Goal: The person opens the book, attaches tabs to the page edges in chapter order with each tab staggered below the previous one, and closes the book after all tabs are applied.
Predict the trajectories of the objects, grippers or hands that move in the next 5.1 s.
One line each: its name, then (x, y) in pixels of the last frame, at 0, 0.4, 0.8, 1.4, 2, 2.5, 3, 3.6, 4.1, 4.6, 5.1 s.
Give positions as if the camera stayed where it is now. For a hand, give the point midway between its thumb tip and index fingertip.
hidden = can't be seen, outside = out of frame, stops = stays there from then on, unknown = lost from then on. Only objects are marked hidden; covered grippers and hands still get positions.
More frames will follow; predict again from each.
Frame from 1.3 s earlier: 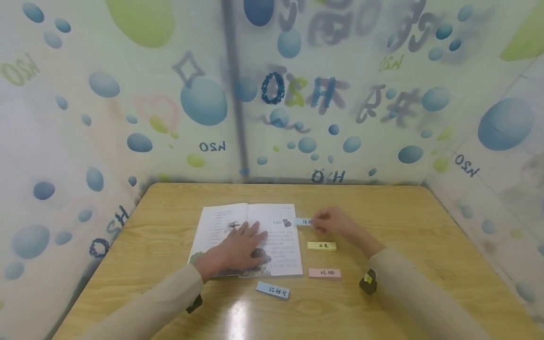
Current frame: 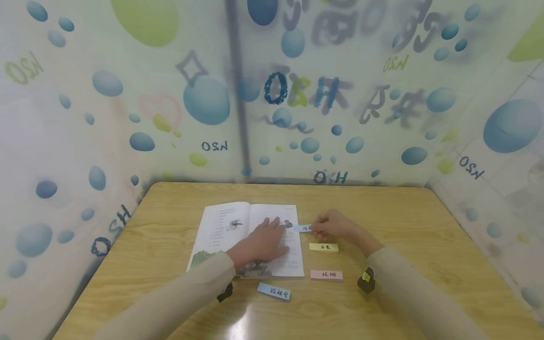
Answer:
left hand: (282, 237) (287, 223) (288, 219) (287, 219) (286, 220) (280, 232) (267, 247) (261, 253) (261, 255) (264, 258) (274, 261)
right hand: (307, 230) (308, 230) (307, 230) (307, 231) (309, 229) (316, 226) (299, 244) (288, 260) stops

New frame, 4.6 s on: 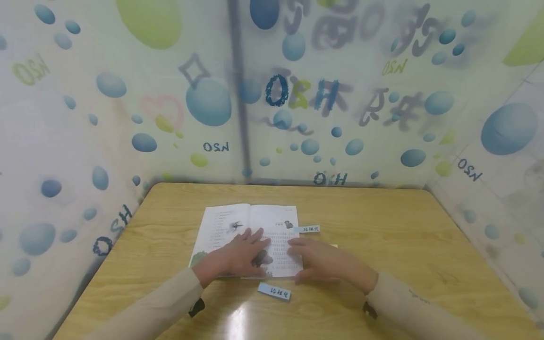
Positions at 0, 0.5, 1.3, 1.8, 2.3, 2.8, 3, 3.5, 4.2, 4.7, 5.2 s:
blue sticky tab with handwriting: (308, 230) (308, 230) (308, 230) (272, 210) (234, 188) (217, 201) (213, 205) (205, 215) (190, 231) stops
left hand: (265, 258) (275, 261) (269, 257) (255, 237) (223, 225) (208, 227) (205, 227) (218, 231) (251, 241) unknown
right hand: (286, 266) (287, 263) (301, 251) (306, 261) (298, 262) (293, 262) (292, 261) (283, 262) (283, 266) stops

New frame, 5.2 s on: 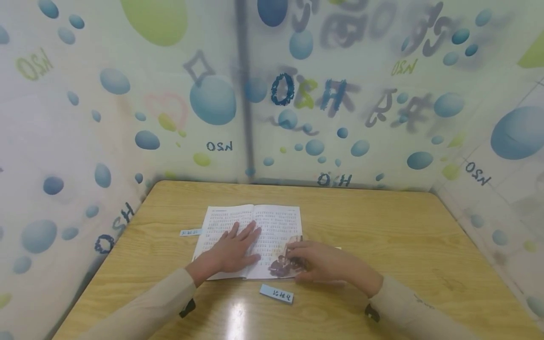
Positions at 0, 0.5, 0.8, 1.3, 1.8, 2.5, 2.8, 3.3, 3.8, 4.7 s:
right hand: (287, 270) (287, 268) (289, 267) (288, 266) (302, 247) (303, 254) (301, 256) (292, 263) (285, 269) (285, 270)

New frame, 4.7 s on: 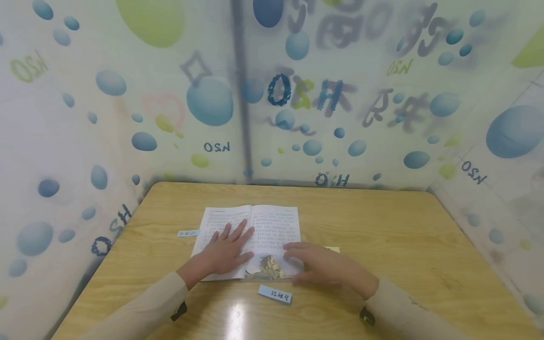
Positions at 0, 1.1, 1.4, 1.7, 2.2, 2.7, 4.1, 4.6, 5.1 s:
left hand: (247, 241) (273, 259) (270, 258) (266, 256) (246, 240) (223, 225) (244, 240) (243, 243) (239, 245)
right hand: (283, 270) (288, 254) (292, 248) (296, 245) (302, 248) (295, 254) (277, 272) stops

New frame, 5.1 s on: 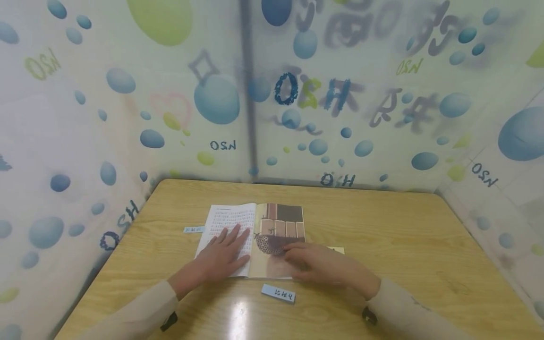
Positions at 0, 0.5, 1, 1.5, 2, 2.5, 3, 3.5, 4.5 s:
left hand: (244, 243) (246, 245) (276, 256) (270, 256) (264, 253) (257, 249) (250, 245) (225, 235) (214, 238)
right hand: (284, 269) (286, 266) (286, 260) (297, 254) (306, 251) (308, 257) (305, 258) (304, 258) (295, 262)

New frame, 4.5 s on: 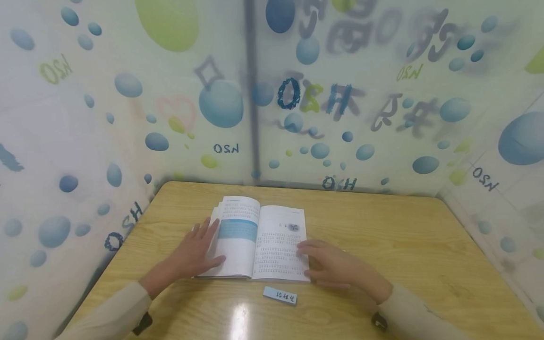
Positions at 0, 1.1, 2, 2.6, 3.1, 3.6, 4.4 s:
left hand: (217, 239) (252, 241) (260, 216) (256, 215) (257, 230) (255, 242) (255, 251)
right hand: (297, 264) (275, 273) (280, 273) stops

